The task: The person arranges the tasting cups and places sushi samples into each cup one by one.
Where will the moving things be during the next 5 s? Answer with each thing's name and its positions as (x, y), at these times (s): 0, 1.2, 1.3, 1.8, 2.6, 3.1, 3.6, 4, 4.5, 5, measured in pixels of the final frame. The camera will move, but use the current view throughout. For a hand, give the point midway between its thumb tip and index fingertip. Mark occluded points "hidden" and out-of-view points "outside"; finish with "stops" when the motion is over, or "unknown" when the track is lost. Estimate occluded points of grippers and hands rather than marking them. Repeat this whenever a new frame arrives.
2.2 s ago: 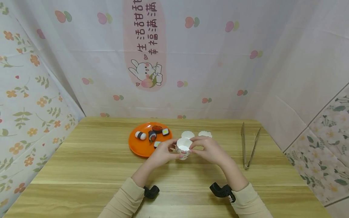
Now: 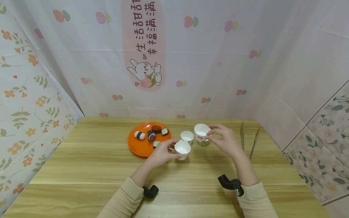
white paper cup with pink pattern: (202, 133) (219, 130) (220, 130) (221, 132) (219, 136) stops
right hand: (209, 138) (225, 134) (225, 134) (226, 136) (225, 139) (224, 141) (223, 140) (224, 138) (223, 134) (219, 131)

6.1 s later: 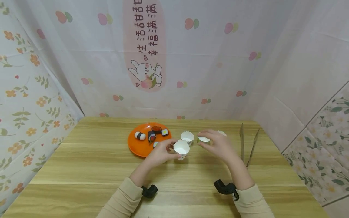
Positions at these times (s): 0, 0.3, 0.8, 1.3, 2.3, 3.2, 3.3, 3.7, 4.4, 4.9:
right hand: (199, 141) (194, 146) (190, 153) (189, 155) (190, 155) (189, 153) stops

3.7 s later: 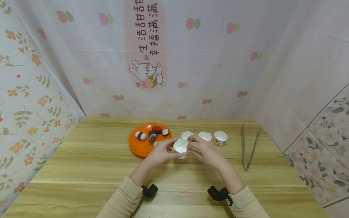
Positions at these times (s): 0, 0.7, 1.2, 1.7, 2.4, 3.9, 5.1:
green paper cup: (181, 147) (184, 148) (182, 148) (182, 148) (181, 147) (189, 140) (190, 154)
white paper cup with pink pattern: (182, 155) (185, 156) (183, 156) (183, 157) (182, 158) (171, 145) (171, 145)
left hand: (183, 147) (183, 148) (182, 145) (182, 144) (182, 145) (173, 144) (173, 144)
right hand: (189, 153) (190, 154) (188, 153) (188, 155) (189, 153) (197, 147) (196, 160)

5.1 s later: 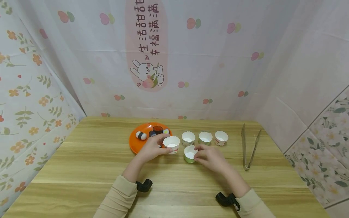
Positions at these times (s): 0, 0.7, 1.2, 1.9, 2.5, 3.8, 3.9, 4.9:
white paper cup with pink pattern: (171, 145) (173, 145) (173, 146) (174, 146) (175, 147) (176, 147) (177, 147) (180, 145)
right hand: (196, 160) (196, 160) (196, 156) (188, 150) (184, 149) (185, 151) (185, 151) (188, 151)

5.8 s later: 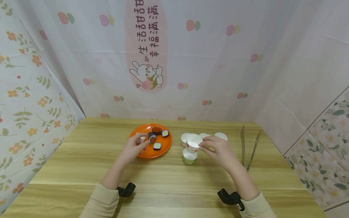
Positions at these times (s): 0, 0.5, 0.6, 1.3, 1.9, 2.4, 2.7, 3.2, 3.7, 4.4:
white paper cup with pink pattern: (194, 143) (202, 145) (204, 147) (208, 149) (208, 153) (207, 155) stops
left hand: (151, 139) (139, 138) (137, 138) (127, 140) (127, 143) (130, 144) stops
right hand: (202, 149) (211, 151) (212, 152) (216, 154) (216, 157) (215, 158) (215, 159) (214, 160) (215, 158) (224, 146)

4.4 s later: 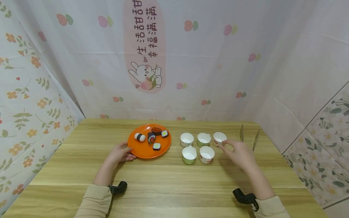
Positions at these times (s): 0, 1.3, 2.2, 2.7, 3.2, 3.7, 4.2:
right hand: (223, 145) (245, 141) (250, 146) (252, 146) (254, 147) (255, 146) (254, 143)

